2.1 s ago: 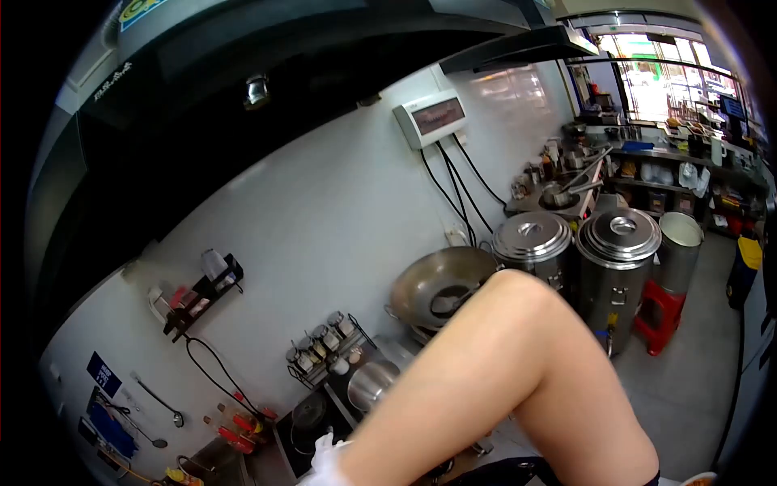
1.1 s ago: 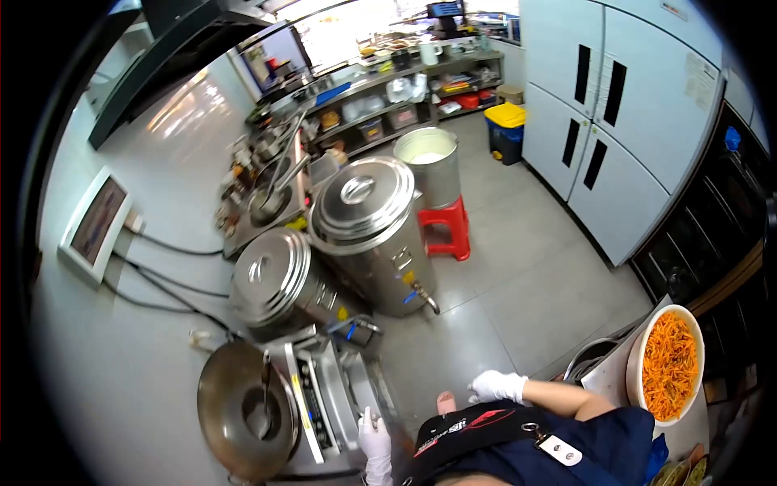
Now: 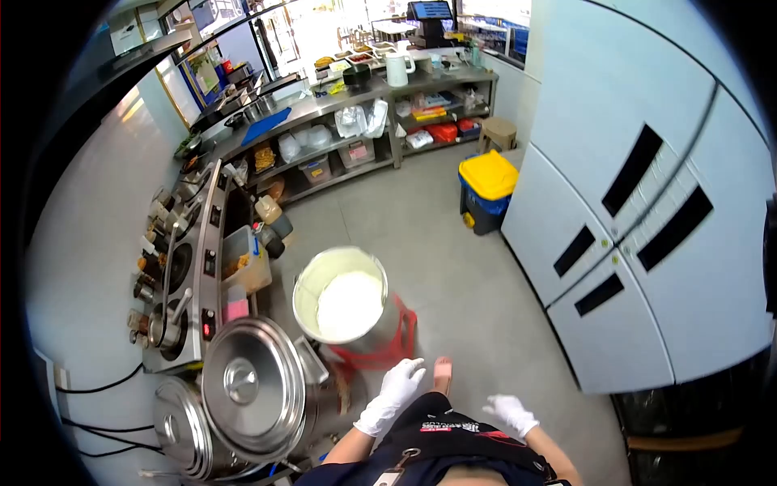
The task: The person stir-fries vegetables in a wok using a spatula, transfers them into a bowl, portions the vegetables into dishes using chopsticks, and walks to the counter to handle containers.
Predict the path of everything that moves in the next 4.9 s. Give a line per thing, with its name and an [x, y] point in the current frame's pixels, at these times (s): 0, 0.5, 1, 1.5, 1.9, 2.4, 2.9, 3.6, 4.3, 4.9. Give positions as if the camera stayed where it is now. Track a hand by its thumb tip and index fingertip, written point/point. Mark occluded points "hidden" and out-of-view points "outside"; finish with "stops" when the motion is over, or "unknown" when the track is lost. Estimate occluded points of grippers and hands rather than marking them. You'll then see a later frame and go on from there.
clear glass drinking bottle: hidden hidden [479, 62] [479, 62] [479, 62] [479, 62] [479, 62] [472, 54] [442, 21] [441, 16]
left hand: [423, 371]/[421, 361] [464, 198]/[462, 191] [400, 146]/[397, 147] [409, 94]/[408, 94] [420, 74]/[418, 76] [436, 63]/[436, 64] [440, 55]/[441, 56] [439, 57]/[438, 58] [420, 56]/[418, 58] [419, 57]/[417, 58]
right hand: [484, 409]/[491, 404] [497, 299]/[497, 304] [472, 174]/[475, 177] [462, 148]/[466, 154] [467, 128]/[470, 133] [461, 81]/[463, 84] [477, 56]/[486, 56] [467, 49]/[471, 46] [442, 13]/[441, 11] [440, 8]/[441, 6]

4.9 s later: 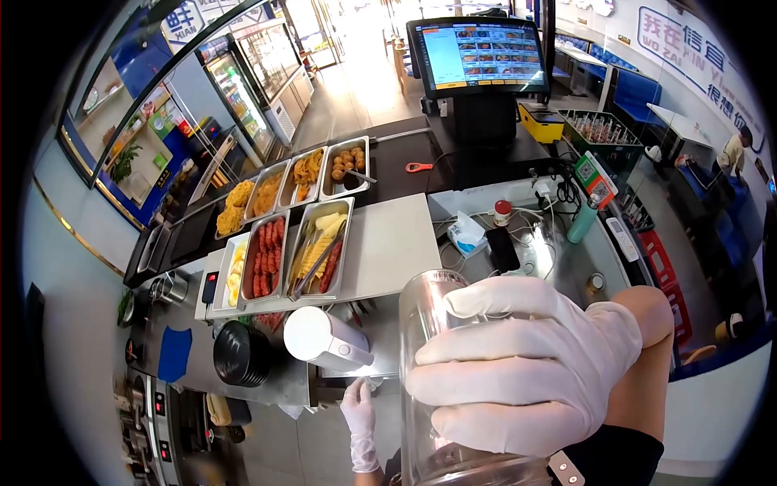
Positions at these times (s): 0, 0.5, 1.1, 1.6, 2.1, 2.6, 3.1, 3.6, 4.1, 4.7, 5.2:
clear glass drinking bottle: [452, 383] [483, 363] [512, 364] [523, 358] [557, 337] [602, 284] [643, 232] [604, 222] [587, 249] stops
left hand: [365, 384]/[363, 378] [374, 380]/[371, 374] [378, 375]/[375, 369] [381, 373]/[379, 367] [393, 364]/[391, 357] [407, 347]/[406, 341] [441, 324]/[437, 319] [453, 319]/[449, 316] [461, 327]/[455, 324] [403, 404]/[399, 408] [332, 432]/[328, 432]
right hand: [426, 426]/[451, 409] [461, 434]/[492, 439] [493, 471]/outside [499, 450]/outside [534, 432]/[596, 459] [613, 351]/[671, 357] [663, 212]/[672, 201] [597, 222]/[613, 200] [583, 238]/[601, 237] [578, 268]/[586, 264] [506, 288]/[506, 288]

